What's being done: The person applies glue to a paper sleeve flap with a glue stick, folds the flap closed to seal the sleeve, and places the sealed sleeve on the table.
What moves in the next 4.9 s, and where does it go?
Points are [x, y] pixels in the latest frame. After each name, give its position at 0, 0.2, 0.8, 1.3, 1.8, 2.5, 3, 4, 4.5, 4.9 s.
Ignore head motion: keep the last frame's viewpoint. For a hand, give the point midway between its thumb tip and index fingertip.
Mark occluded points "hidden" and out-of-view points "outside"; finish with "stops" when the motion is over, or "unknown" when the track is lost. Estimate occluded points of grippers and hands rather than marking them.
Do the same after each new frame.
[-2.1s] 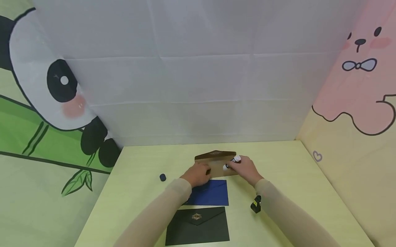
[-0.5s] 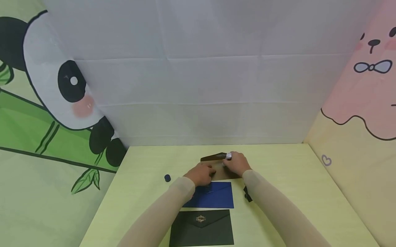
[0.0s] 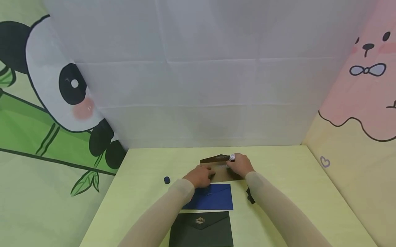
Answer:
glue stick: [231, 160] [232, 159] [222, 162] [221, 162] [227, 161] [231, 161] [223, 160] [229, 161] [232, 160] [236, 158]
right hand: [224, 163] [226, 162] [215, 164] [215, 165] [220, 165] [224, 164] [216, 163] [222, 164] [225, 163] [228, 161]

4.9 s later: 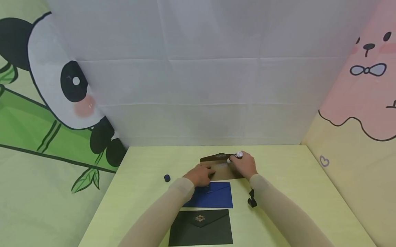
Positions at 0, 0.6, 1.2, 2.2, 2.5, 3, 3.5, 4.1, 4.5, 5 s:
glue stick: [236, 157] [237, 168] stops
left hand: [206, 174] [208, 167] [213, 161] [215, 167] [209, 166] [210, 167] [216, 168] [214, 167] stops
right hand: [228, 159] [229, 167] stops

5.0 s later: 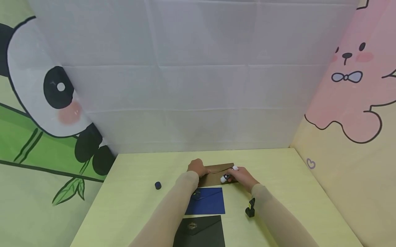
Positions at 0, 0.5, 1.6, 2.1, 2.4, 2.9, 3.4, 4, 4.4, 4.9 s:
left hand: [202, 172] [201, 172] [203, 172] [196, 172] [199, 171] [209, 173] [205, 172] [202, 172] [202, 173] [209, 205]

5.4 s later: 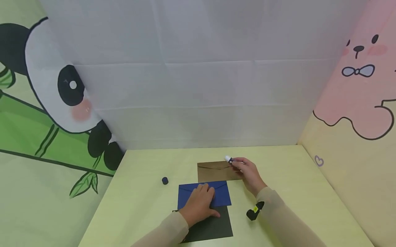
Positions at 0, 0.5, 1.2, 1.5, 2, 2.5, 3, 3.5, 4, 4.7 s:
glue stick: [233, 163] [221, 165] [219, 167] stops
black envelope with gold emblem: [204, 224] [208, 214] stops
left hand: [211, 208] [214, 194] [216, 181] [215, 180] [216, 180] [215, 179] [209, 179] [206, 179] [214, 181] [216, 182]
right hand: [226, 161] [213, 162] [212, 164] stops

